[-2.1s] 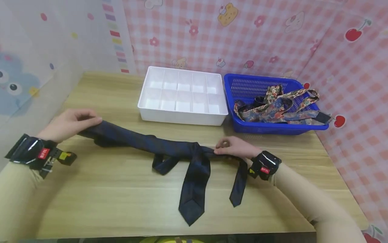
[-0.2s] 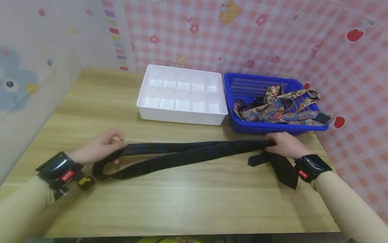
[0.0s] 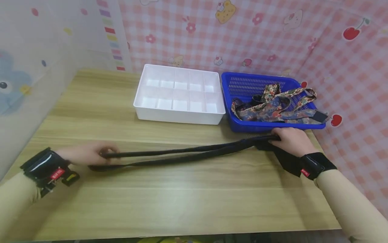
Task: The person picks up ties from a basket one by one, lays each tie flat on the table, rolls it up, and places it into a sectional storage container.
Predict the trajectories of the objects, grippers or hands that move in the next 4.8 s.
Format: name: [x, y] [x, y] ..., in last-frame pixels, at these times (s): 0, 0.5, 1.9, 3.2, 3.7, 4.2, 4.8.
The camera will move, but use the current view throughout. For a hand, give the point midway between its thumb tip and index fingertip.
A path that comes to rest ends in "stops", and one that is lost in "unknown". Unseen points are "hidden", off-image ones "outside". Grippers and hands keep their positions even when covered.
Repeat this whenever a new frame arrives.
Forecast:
dark navy tie: [194, 153] [188, 145] [180, 147] [200, 143] [194, 143] [191, 145] [221, 149]
left hand: [120, 155] [105, 132] [97, 134] [111, 127] [111, 129] [113, 123] [142, 123]
right hand: [266, 140] [282, 141] [272, 144] unknown

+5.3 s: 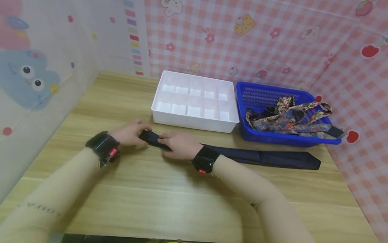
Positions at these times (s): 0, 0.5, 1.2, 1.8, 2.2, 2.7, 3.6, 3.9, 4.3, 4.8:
dark navy tie: [235, 155] [236, 156] [235, 154] [242, 156] [184, 144] [181, 145] [188, 144] [196, 147] [189, 145] [180, 142]
left hand: [152, 136] [156, 129] [161, 143] [172, 135] [174, 145] [172, 146] [186, 138] [190, 145] [182, 145] [181, 134]
right hand: [161, 146] [158, 134] [173, 141] [179, 136] [188, 140] [185, 142] [193, 142] [201, 145] [195, 144] [185, 139]

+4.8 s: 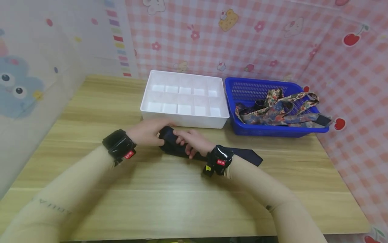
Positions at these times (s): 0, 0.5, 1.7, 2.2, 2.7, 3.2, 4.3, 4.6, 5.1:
dark navy tie: [171, 141] [193, 150] [191, 146] [194, 145] [179, 143] [200, 150] [190, 144] [191, 142] [186, 116]
left hand: [172, 133] [191, 141] [195, 133] [189, 142] [176, 132] [208, 135] [189, 144] [188, 143] [184, 119]
right hand: [177, 138] [198, 146] [198, 141] [203, 143] [186, 137] [209, 144] [191, 143] [189, 146] [185, 114]

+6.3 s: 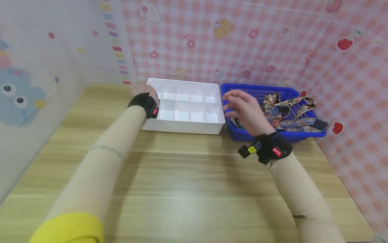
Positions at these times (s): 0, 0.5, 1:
dark navy tie: [162, 107] [158, 106] [151, 112]
left hand: [154, 100] [154, 108] unknown
right hand: [224, 97] [244, 120] unknown

